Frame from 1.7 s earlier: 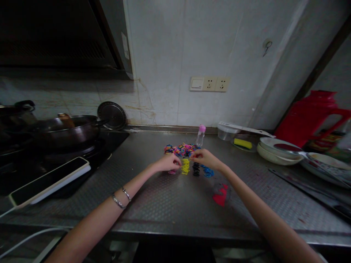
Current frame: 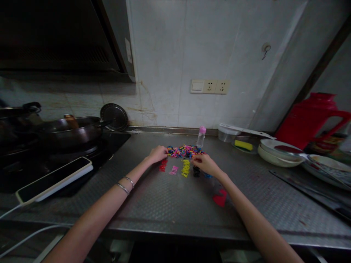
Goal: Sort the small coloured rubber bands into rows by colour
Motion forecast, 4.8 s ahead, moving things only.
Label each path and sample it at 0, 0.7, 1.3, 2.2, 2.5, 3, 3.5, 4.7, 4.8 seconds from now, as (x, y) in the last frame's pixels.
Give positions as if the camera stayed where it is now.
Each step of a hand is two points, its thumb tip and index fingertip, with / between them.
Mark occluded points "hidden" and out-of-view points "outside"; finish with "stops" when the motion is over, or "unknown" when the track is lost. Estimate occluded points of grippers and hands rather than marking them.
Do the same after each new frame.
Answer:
yellow rubber band: hidden hidden hidden hidden hidden (178, 149) (186, 155) hidden hidden
left hand: (167, 155)/(169, 155) (180, 155)/(181, 155) (182, 155)/(183, 156) (178, 150)/(180, 151) (178, 150)/(179, 151) (177, 150)/(179, 151) (187, 156)/(186, 156) (167, 154)/(169, 155) (164, 157)/(166, 158)
right hand: (193, 162)/(193, 164) (194, 161)/(195, 163) (198, 158)/(196, 157) (195, 153)/(192, 152) (197, 150)/(194, 150) (197, 150)/(196, 149) (191, 146)/(191, 145) stops

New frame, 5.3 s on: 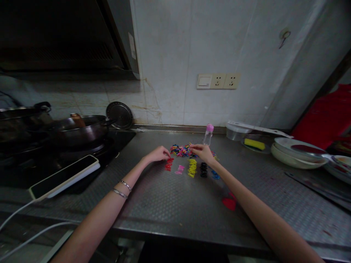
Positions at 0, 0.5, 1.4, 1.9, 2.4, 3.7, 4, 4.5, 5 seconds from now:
red rubber band: (190, 148) (171, 155) hidden hidden hidden hidden hidden hidden hidden
pink rubber band: hidden hidden (183, 144) (183, 152) (181, 155) hidden hidden hidden hidden
left hand: (169, 158)/(171, 159) (164, 153)/(167, 152) (171, 154)/(171, 154) (169, 152)/(170, 153) (170, 157)/(171, 159) (168, 153)/(170, 154) (169, 153)/(170, 155) (179, 155)/(179, 153) (183, 156)/(184, 156)
right hand: (191, 149)/(188, 149) (175, 156)/(170, 157) (185, 144)/(182, 144) (187, 152)/(184, 151) (186, 156)/(180, 154) (211, 160)/(211, 162) (214, 162)/(215, 165) stops

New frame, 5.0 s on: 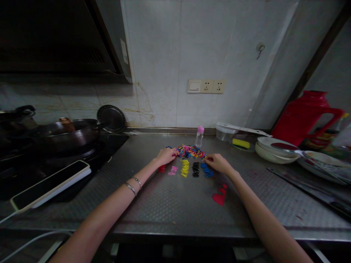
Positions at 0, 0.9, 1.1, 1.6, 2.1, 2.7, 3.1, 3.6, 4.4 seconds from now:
pink rubber band: (177, 154) (176, 164) (175, 165) hidden hidden hidden hidden hidden hidden
yellow rubber band: hidden hidden hidden hidden hidden (196, 156) (180, 160) (183, 159) hidden
left hand: (176, 157)/(177, 157) (177, 163)/(176, 164) (176, 163)/(174, 165) (173, 164)/(170, 165) (171, 159)/(169, 162) (169, 156)/(168, 158) (168, 155)/(168, 156) stops
right hand: (205, 161)/(205, 163) (207, 161)/(206, 162) (207, 161)/(207, 163) (210, 159)/(208, 160) (206, 160)/(206, 161) (198, 157)/(197, 158) (182, 161)/(180, 163) (183, 157)/(181, 158) (193, 154)/(191, 155)

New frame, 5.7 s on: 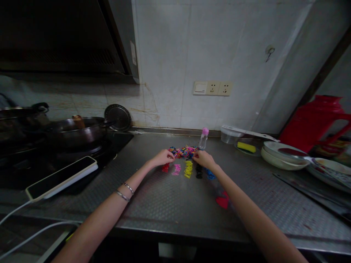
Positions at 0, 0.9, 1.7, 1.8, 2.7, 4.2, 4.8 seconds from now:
left hand: (173, 161)/(175, 161) (184, 156)/(185, 157) (190, 154)/(191, 155) (191, 154)/(192, 155) (193, 156)/(194, 157) (170, 155)/(171, 156) (177, 148)/(177, 149)
right hand: (194, 158)/(195, 159) (211, 164)/(209, 164) (213, 161)/(210, 161) (215, 160)/(212, 160) (215, 161)/(215, 161) (210, 156)/(208, 156) (214, 158)/(212, 158)

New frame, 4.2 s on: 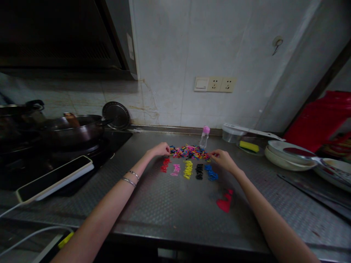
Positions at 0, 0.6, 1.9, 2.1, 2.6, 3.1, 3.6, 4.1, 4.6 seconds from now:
yellow rubber band: hidden hidden (204, 156) (191, 160) hidden hidden hidden hidden hidden
left hand: (169, 155)/(170, 155) (176, 148)/(176, 149) (173, 151)/(173, 151) (172, 153)/(173, 153) (174, 157)/(174, 157) (169, 153)/(169, 154) (164, 155)/(164, 158) (162, 152)/(163, 155) (162, 151)/(163, 153)
right hand: (211, 156)/(209, 156) (215, 158)/(213, 158) (205, 157)/(204, 158) (194, 160)/(192, 161) (198, 161)/(195, 161) (202, 159)/(199, 159) (205, 158)/(202, 158) (199, 159)/(196, 157) (205, 157)/(200, 156)

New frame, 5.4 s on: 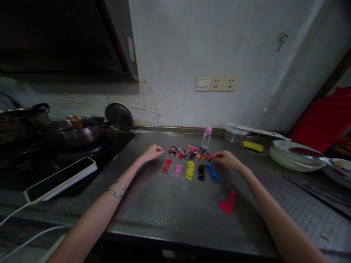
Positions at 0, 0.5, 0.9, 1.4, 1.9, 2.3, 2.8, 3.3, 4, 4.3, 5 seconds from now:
blue rubber band: hidden hidden hidden hidden (207, 156) (204, 164) hidden hidden hidden hidden hidden
black rubber band: hidden hidden hidden hidden hidden hidden hidden (190, 155) (200, 159) hidden hidden
left hand: (163, 153)/(164, 154) (164, 154)/(165, 156) (165, 156)/(166, 158) (165, 156)/(165, 158) (166, 155)/(167, 156) (174, 156)/(174, 157) (185, 158)/(187, 158) (189, 158)/(191, 159) (197, 162)/(200, 163) (195, 155)/(197, 156) (187, 144)/(187, 146)
right hand: (216, 159)/(211, 159) (213, 159)/(209, 159) (213, 157)/(212, 158) (213, 158)/(212, 158) (209, 156)/(207, 157) (205, 164)/(203, 164) (207, 160)/(204, 160) (209, 158)/(205, 157) (212, 159)/(207, 156) (210, 159)/(206, 158) (208, 159)/(207, 159)

